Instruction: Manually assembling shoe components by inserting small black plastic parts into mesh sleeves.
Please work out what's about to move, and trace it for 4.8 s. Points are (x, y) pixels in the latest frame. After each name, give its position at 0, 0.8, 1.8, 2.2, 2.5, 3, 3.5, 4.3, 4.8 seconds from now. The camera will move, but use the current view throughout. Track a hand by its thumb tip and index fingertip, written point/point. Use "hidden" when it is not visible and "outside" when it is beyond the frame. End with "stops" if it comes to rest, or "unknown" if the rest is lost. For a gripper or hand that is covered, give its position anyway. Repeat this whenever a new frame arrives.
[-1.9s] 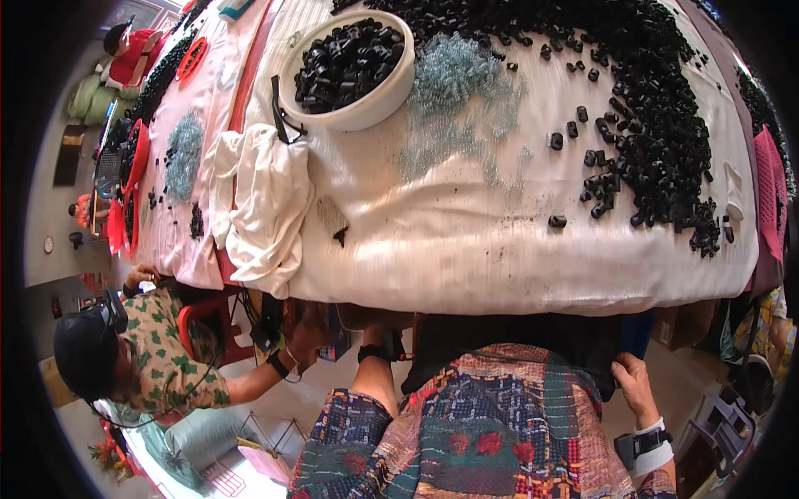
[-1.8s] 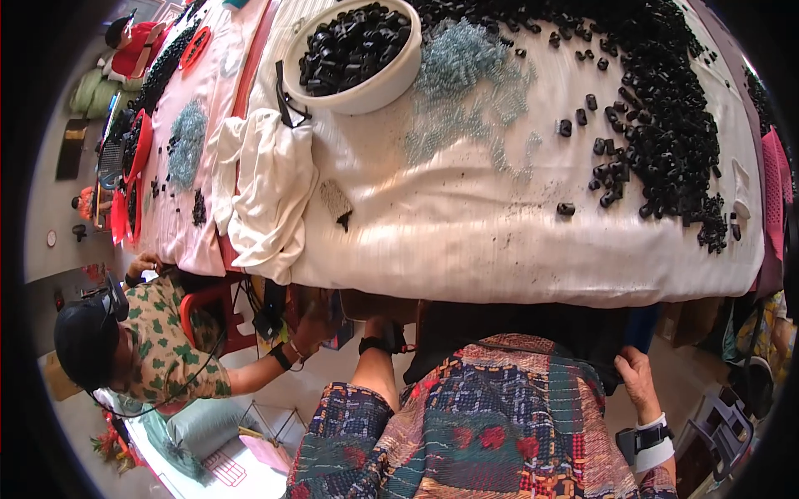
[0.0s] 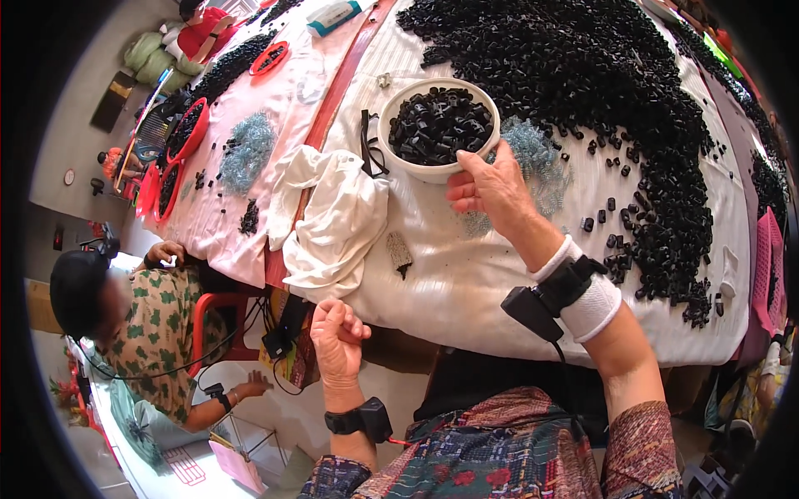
white plastic bowl: (439, 128) (433, 146) (318, 357) (360, 345) (369, 343) (348, 338) (352, 334) (353, 171) (445, 140)
batch of black plastic parts: (439, 125) (433, 148) (312, 350) (355, 340) (365, 335) hidden hidden hidden hidden
left hand: (335, 304)/(335, 306) (363, 257)/(378, 240) (302, 399)/(307, 363) (351, 363)/(350, 355) (367, 361)/(361, 350) (371, 344)/(334, 351) (378, 345)/(331, 341) (311, 221)/(305, 203) (400, 157)/(405, 158)
right hand: (461, 151)/(473, 149) (484, 172)/(484, 151) (502, 358)/(485, 305) (567, 354)/(551, 328) (576, 355)/(559, 336) (569, 361)/(554, 343) (572, 358)/(554, 341) (580, 363)/(563, 346) (592, 357)/(577, 340)

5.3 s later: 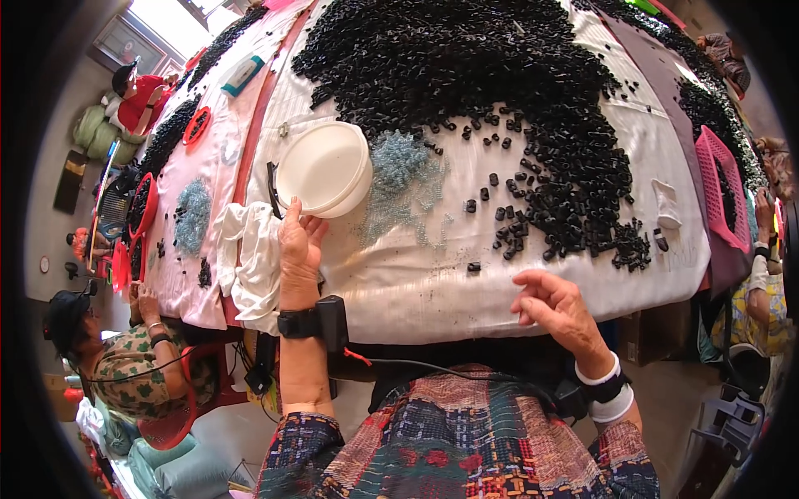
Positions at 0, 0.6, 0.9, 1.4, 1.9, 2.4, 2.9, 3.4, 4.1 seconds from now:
left hand: (291, 198)/(303, 198) (305, 226)/(302, 223) (377, 257)/(383, 252) (427, 441)/(483, 397) (238, 479)/outside (283, 436)/(418, 482) (263, 356)/(292, 383) (181, 408)/(173, 447) (344, 473)/(366, 469)
right hand: (524, 302)/(515, 284) (484, 276)/(470, 259) (509, 269)/(494, 252) (516, 269)/(508, 248) (513, 262)/(508, 241) (499, 247)/(491, 224) (451, 249)/(439, 209) (468, 273)/(457, 247) (544, 239)/(538, 217)

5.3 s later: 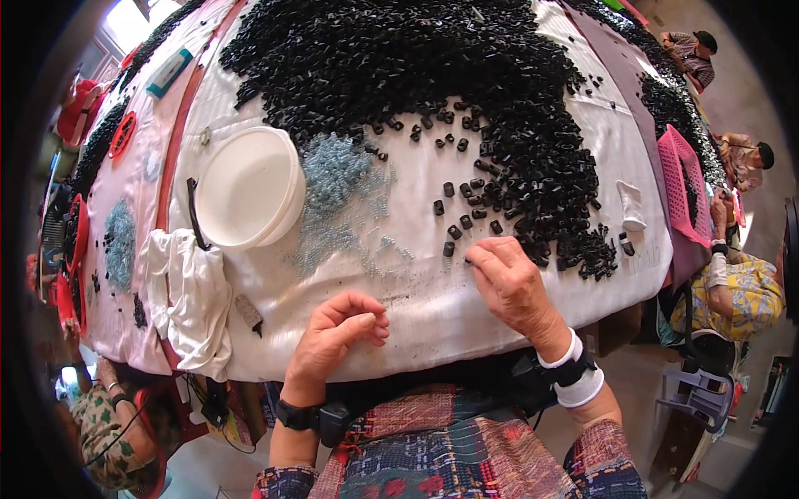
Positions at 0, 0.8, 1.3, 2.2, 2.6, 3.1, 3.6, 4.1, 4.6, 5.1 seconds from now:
small black plastic cap: (448, 248) (445, 248) (412, 287) (391, 299) (406, 301) (418, 305) (414, 311) (420, 305) stops
left hand: (366, 316)/(376, 308) (378, 316)/(383, 311) (403, 289)/(415, 282) (388, 308)/(389, 296) (404, 310)/(404, 298) (419, 314)/(416, 298) (419, 316)/(419, 299) stops
right hand: (483, 266)/(477, 251) (448, 261)/(452, 241) (425, 293)/(418, 273) (454, 270)/(452, 253) (462, 272)/(450, 258) (441, 305)/(428, 295) (436, 319)/(417, 292) (437, 303)/(426, 282) (439, 303)/(429, 288) (440, 303)/(433, 280)

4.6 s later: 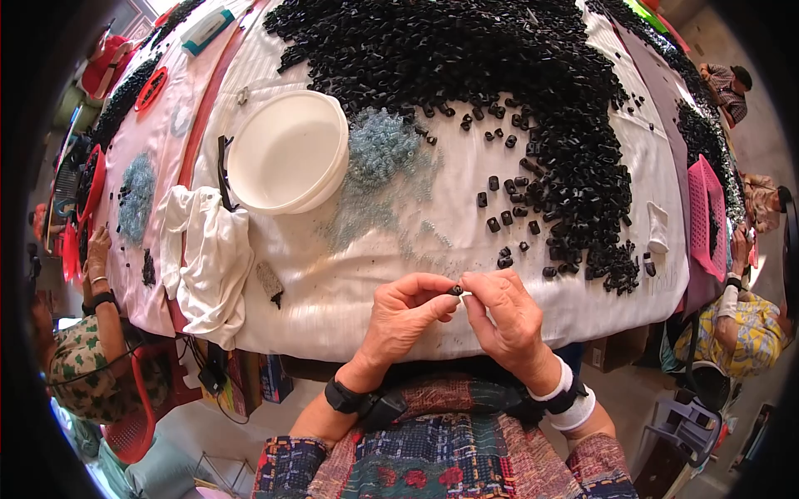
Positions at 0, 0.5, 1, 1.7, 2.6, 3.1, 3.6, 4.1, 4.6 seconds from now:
small black plastic cap: (456, 291) (457, 294) (449, 292) (449, 292) (469, 304) (466, 300) (460, 295) (470, 295) (464, 299)
tiny black plastic insert: (523, 246) (523, 246) (523, 246) (523, 246) (479, 295) (473, 291) (502, 274) (477, 286) (471, 289)
left hand: (452, 301)/(453, 285) (456, 305)/(456, 288) (444, 301)/(444, 288) (443, 301)/(443, 287) (465, 315)/(465, 297) (464, 310)/(464, 296) (456, 304)/(456, 291) (466, 305)/(466, 293) (461, 310)/(462, 294)
right hand: (473, 295)/(470, 278) (473, 295)/(474, 271) (533, 267)/(535, 245) (534, 256)/(528, 241) (487, 302)/(483, 287) (482, 298)/(480, 289) (505, 280)/(506, 269) (482, 293)/(483, 286) (477, 298)/(480, 284)

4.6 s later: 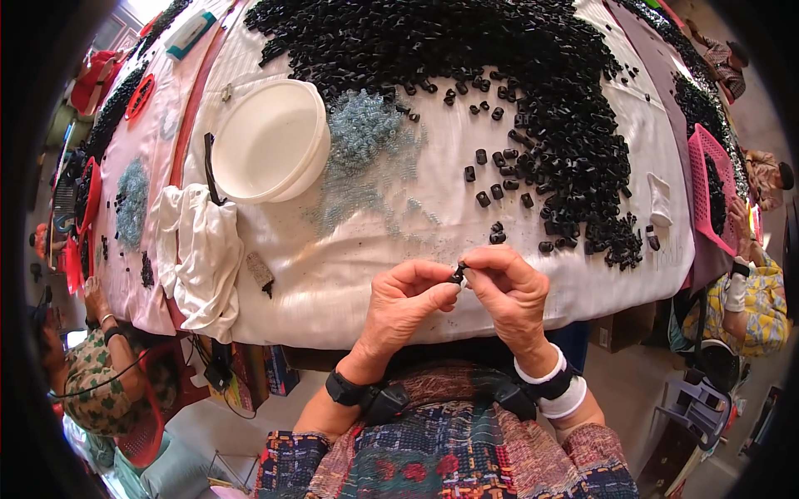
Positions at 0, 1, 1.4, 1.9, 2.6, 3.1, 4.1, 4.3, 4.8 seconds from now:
small black plastic cap: (456, 278) (436, 281) (453, 285) (456, 280) (455, 287) (462, 280) (460, 290) stops
tiny black plastic insert: (462, 267) (441, 273) (455, 277) (453, 271) (455, 275) hidden hidden hidden hidden
left hand: (453, 289)/(454, 274) (434, 290)/(433, 274) (448, 294)/(450, 280) (449, 285)/(452, 278) (448, 279)/(452, 274) (456, 282)/(456, 282) (453, 290)/(454, 289) stops
right hand: (469, 276)/(470, 262) (456, 281)/(455, 271) (469, 282)/(467, 274) (458, 298)/(462, 269) (454, 296)/(458, 267) (452, 299)/(464, 266) (451, 300)/(469, 281) (448, 300)/(467, 282) (448, 301)/(467, 289)

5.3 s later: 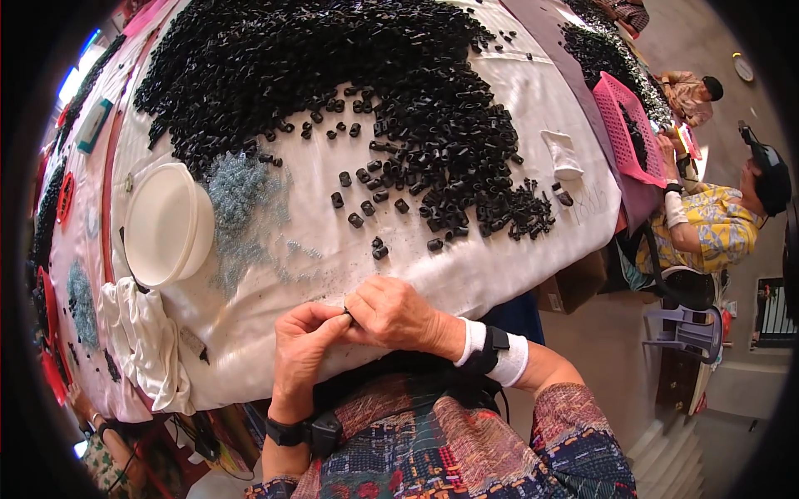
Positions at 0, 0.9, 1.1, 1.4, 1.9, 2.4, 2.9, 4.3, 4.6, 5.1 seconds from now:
small black plastic cap: (348, 316) (369, 309) (367, 307) (365, 303) (354, 302) (353, 294) hidden (355, 307) stops
left hand: (344, 319)/(344, 313) (363, 311)/(362, 311) (360, 312)/(360, 313) (362, 308)/(361, 308) (351, 304)/(355, 306) (341, 299)/(347, 288) (325, 311)/(329, 298) (351, 317)/(352, 302) stops
right hand: (345, 330)/(360, 310) (360, 325)/(367, 305) (360, 323)/(369, 303) (359, 321)/(367, 304) (356, 320)/(343, 289) (357, 287)/(344, 280) (340, 299)/(336, 293) (365, 298)/(360, 287) (365, 302)/(361, 289) (366, 305)/(361, 296)

